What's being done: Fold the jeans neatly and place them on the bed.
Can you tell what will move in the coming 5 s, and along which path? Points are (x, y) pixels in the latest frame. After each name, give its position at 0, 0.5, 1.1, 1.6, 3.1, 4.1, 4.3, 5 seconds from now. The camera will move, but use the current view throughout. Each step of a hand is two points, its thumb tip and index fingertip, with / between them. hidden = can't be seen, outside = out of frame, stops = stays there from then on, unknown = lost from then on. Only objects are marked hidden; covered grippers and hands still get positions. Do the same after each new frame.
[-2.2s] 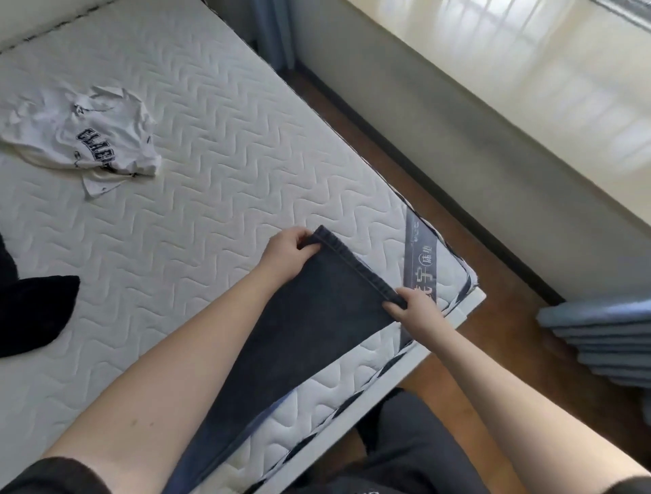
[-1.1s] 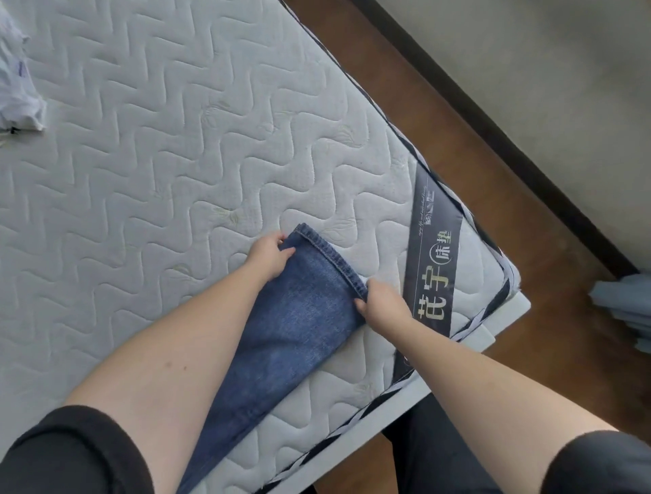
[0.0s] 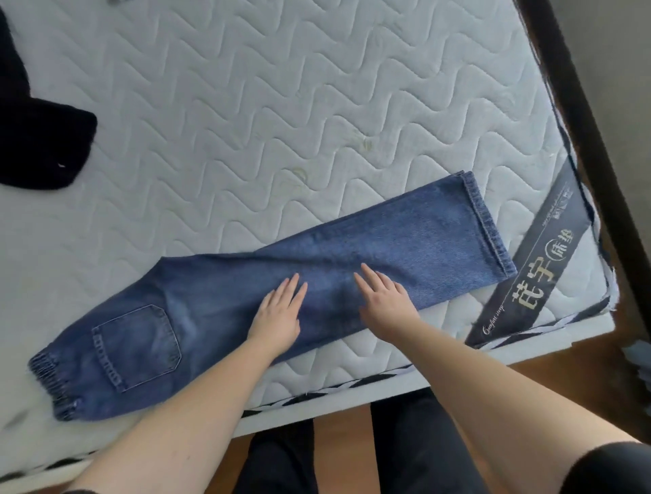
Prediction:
blue denim jeans: (259, 295) (259, 295) (264, 309) (241, 327) (234, 319) (234, 319) (234, 319) (252, 310)
left hand: (294, 315)/(300, 279) (191, 331)/(195, 303) (176, 283)/(162, 262) (152, 312)/(164, 289) (177, 330)/(173, 311) (276, 291)/(275, 264) (331, 292)/(332, 257) (363, 301)/(363, 254)
right hand: (361, 301)/(356, 270) (264, 283)/(254, 252) (261, 250)/(270, 243) (223, 291)/(189, 274) (278, 274)/(282, 243) (421, 258)/(442, 234) (460, 249)/(496, 226) (466, 235)/(472, 223)

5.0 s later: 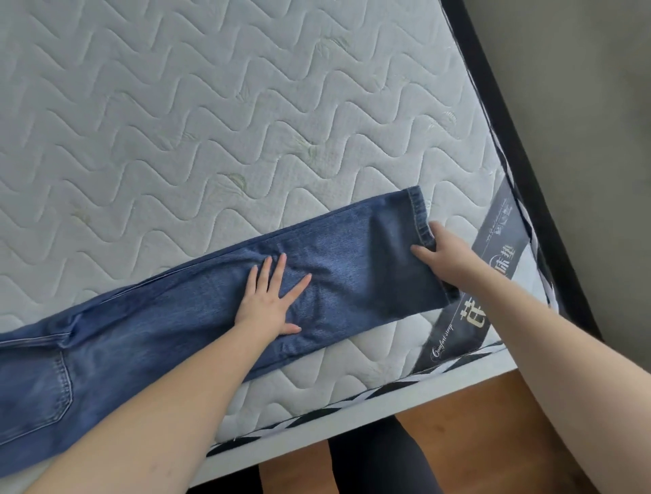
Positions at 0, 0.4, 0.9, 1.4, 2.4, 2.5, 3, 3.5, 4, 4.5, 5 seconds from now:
blue denim jeans: (173, 336) (158, 350) (117, 360) (89, 372) (106, 358) (104, 358) (97, 370) (72, 377) (59, 373) (130, 368) (131, 358)
left hand: (305, 323)/(306, 269) (279, 308)/(284, 269) (96, 347)/(66, 311) (81, 366)/(71, 332) (109, 362)/(87, 360) (104, 367)/(83, 366) (81, 388)/(74, 367) (64, 319)/(61, 316) (159, 292)/(158, 268) (235, 254)/(223, 258) (244, 250)/(232, 241)
right hand: (413, 248)/(418, 237) (347, 255)/(342, 215) (189, 301)/(177, 256) (101, 354)/(92, 311) (128, 414)/(129, 405) (141, 422)/(127, 421) (117, 439)/(111, 418) (183, 350)/(178, 322) (230, 379)/(244, 323) (271, 376)/(263, 340) (293, 368)/(290, 368)

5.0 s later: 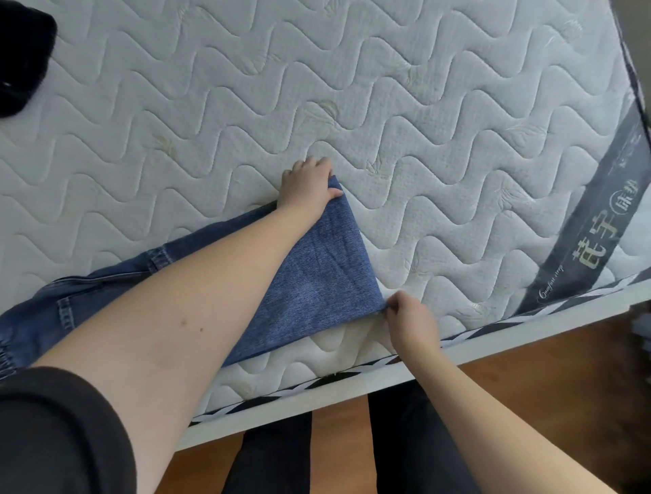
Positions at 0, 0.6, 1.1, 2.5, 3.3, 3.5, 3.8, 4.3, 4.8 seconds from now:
blue denim jeans: (229, 295) (189, 304) (189, 304) (203, 305) (94, 366) (132, 347) (229, 297) (259, 283) (263, 283)
left hand: (339, 187)/(324, 177) (300, 257)/(294, 223) (244, 283)/(231, 248) (18, 359)/(25, 362) outside (51, 367)/(23, 287) (250, 264)/(223, 215) (229, 248)/(210, 209) (255, 235)/(248, 232)
right hand: (391, 308)/(387, 308) (338, 287)/(344, 253) (290, 239)/(295, 199) (180, 296)/(166, 253) (206, 287)/(168, 253) (219, 273)/(199, 247) (272, 245)/(245, 242) (286, 252)/(299, 239) (306, 251)/(308, 242)

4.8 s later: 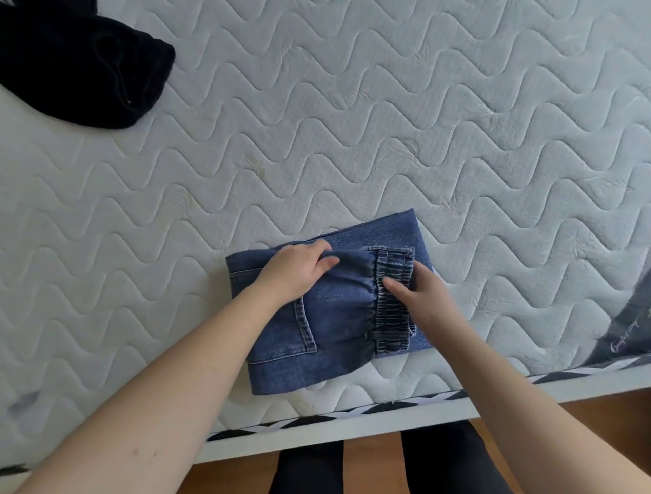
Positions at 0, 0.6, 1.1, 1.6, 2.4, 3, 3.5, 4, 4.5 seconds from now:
blue denim jeans: (336, 304) (338, 299) (338, 299) (338, 299) (333, 306) (326, 366) outside hidden hidden
left hand: (335, 258)/(324, 253) (331, 252)/(334, 234) (327, 289)/(323, 253) (271, 296)/(250, 270) (261, 305)/(250, 297) (238, 362)/(211, 340) outside/(58, 479) unknown
right hand: (384, 278)/(386, 270) (363, 283)/(371, 247) (362, 280)/(371, 247) (369, 281)/(410, 240) (368, 285)/(382, 268) (392, 334)/(403, 312) outside unknown

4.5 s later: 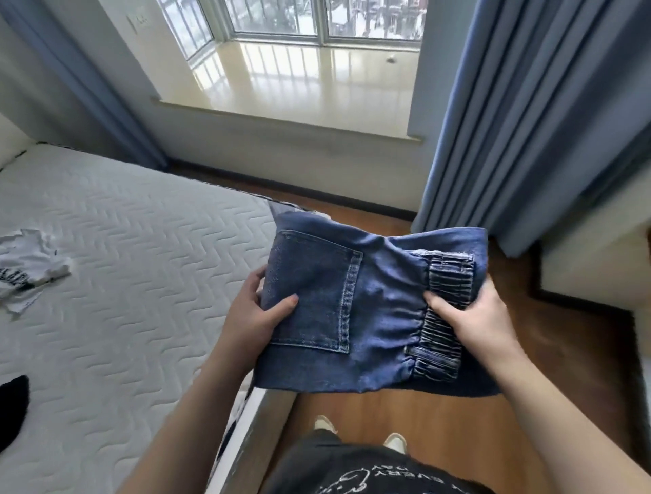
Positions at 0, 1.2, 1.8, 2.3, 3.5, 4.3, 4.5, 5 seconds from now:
blue denim jeans: (374, 308) (431, 181) (393, 134) (335, 110) (253, 93) (177, 117) (171, 128) (168, 185)
left hand: (298, 299)/(283, 267) (382, 166)/(375, 149) (361, 117)/(342, 118) (302, 112)/(284, 108) (229, 99)/(215, 107) (153, 129)/(136, 130) (146, 142)/(130, 147) (145, 196)/(137, 207)
right hand: (424, 297)/(448, 275) (465, 170)/(491, 152) (417, 123)/(427, 104) (350, 88)/(355, 73) (256, 77)/(250, 69) (180, 101)/(175, 97) (171, 110)/(168, 109) (177, 164)/(174, 163)

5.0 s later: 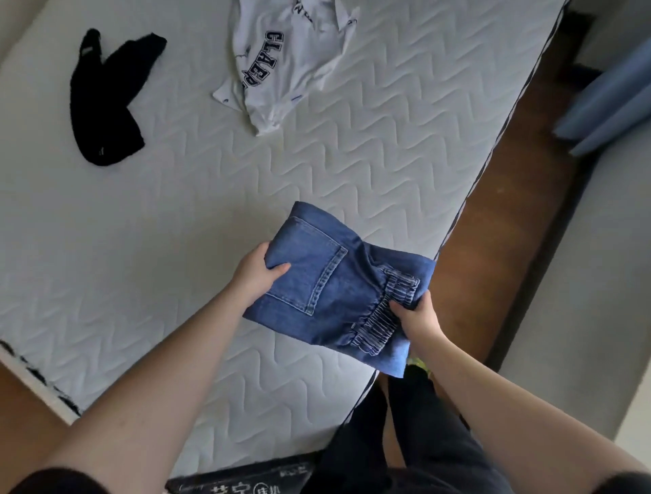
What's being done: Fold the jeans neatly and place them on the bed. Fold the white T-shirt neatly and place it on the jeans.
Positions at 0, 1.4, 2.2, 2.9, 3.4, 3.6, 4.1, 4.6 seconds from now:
blue denim jeans: (338, 288) (315, 289) stops
left hand: (289, 265)/(279, 247) (282, 251)/(267, 235) (336, 326)/(323, 302) (359, 367)/(341, 326) (367, 392)/(364, 369) (371, 379)/(370, 365) (503, 376)/(481, 325) outside/(635, 254)
right hand: (389, 303)/(403, 289) (392, 299)/(402, 286) (352, 304)/(355, 278) (363, 315)/(364, 287) (396, 355)/(394, 327) (409, 363)/(403, 333) (591, 372)/(593, 318) outside

